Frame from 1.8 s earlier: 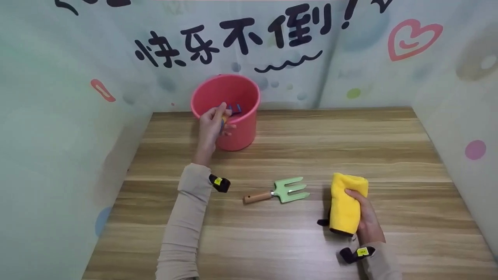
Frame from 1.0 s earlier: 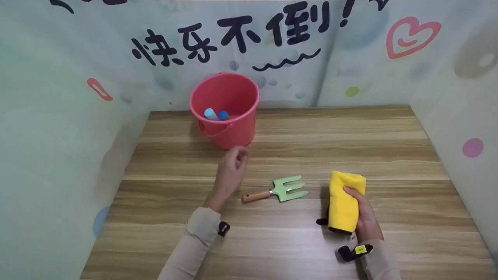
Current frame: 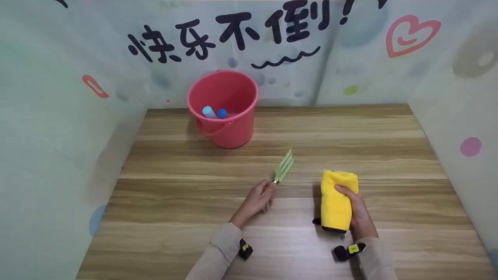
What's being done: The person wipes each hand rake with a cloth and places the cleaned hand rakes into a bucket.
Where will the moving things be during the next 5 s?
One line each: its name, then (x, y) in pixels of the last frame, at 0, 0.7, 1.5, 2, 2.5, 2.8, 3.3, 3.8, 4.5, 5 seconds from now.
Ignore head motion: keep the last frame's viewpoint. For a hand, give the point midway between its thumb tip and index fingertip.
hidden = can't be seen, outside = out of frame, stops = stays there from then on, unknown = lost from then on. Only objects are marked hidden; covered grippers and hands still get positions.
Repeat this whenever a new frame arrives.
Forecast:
green hand rake with wooden handle: (278, 178) (286, 179) stops
yellow cloth with black trim: (337, 201) (301, 198) (301, 196) (322, 183) (306, 198) (301, 198) (301, 193) (309, 189) (307, 198) (303, 195)
left hand: (274, 182) (287, 184) (284, 183) (282, 185) (284, 183) (285, 183) (280, 181) (281, 185) (282, 182) (285, 183)
right hand: (334, 179) (299, 172) (301, 172) (323, 162) (298, 171) (294, 170) (300, 167) (313, 162) (298, 172) (299, 167)

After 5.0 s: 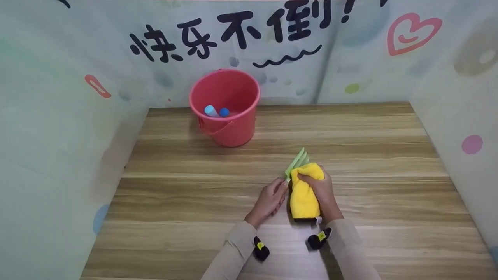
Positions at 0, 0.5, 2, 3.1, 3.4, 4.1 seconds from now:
yellow cloth with black trim: (305, 192) (311, 185) (311, 191) (310, 194) (311, 191) (328, 183)
right hand: (301, 165) (311, 159) (306, 165) (303, 171) (305, 168) (323, 163)

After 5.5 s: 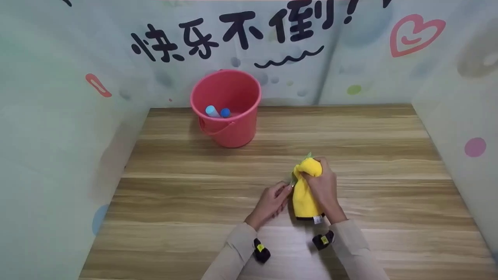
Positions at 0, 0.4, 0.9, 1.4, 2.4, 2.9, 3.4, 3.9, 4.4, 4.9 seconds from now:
green hand rake with wooden handle: (293, 181) (296, 183) (287, 180) (291, 184) (289, 182) (289, 179) (288, 178) (289, 181) (280, 175) (284, 175)
yellow cloth with black trim: (307, 189) (321, 177) (309, 181) (308, 183) (306, 174) (293, 180) (295, 173) (308, 158) (319, 177) (302, 195)
left hand: (291, 184) (292, 185) (285, 182) (286, 186) (286, 184) (284, 183) (283, 181) (285, 183) (281, 179) (283, 179)
right hand: (305, 160) (325, 149) (304, 163) (302, 161) (303, 163) (286, 172) (289, 166) (305, 150) (318, 151) (298, 173)

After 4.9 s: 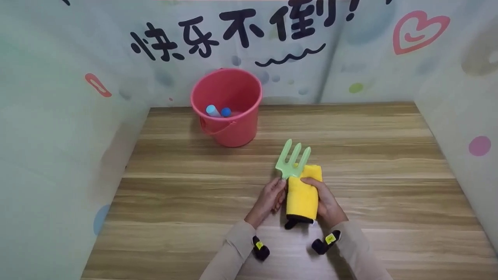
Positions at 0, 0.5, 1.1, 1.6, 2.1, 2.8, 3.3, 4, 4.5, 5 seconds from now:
green hand rake with wooden handle: (286, 174) (289, 177) (291, 181) (290, 182) (293, 182) (295, 183) (298, 188) (295, 186) (296, 189) (297, 189)
yellow cloth with black trim: (303, 194) (311, 191) (336, 172) (308, 196) (311, 194) (329, 176) (333, 176) (340, 174) (309, 190) (314, 185)
left hand: (284, 178) (287, 181) (287, 186) (287, 186) (290, 187) (292, 188) (292, 193) (292, 190) (292, 193) (290, 194)
right hand: (300, 172) (307, 169) (336, 147) (303, 173) (308, 175) (327, 158) unknown

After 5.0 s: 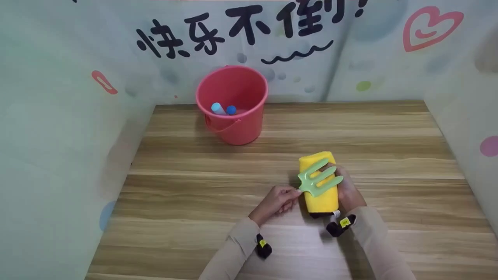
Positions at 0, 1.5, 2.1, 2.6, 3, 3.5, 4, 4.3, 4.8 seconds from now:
yellow cloth with black trim: (320, 184) (321, 175) (305, 184) (309, 176) (323, 163) (312, 173) (308, 175) (316, 166) (347, 160)
right hand: (317, 162) (316, 164) (301, 171) (306, 166) (324, 153) (309, 164) (302, 166) (311, 158) (344, 142)

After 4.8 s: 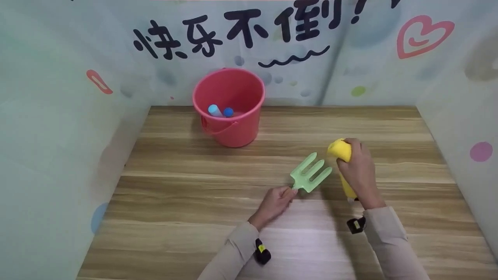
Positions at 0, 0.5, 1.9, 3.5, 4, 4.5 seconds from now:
green hand rake with wooden handle: (298, 185) (297, 186) (297, 184) (203, 105) (206, 109) (206, 109)
yellow cloth with black trim: (342, 164) hidden (352, 192) hidden hidden hidden
left hand: (292, 191) (292, 193) (293, 188) (194, 92) (206, 100) (207, 102)

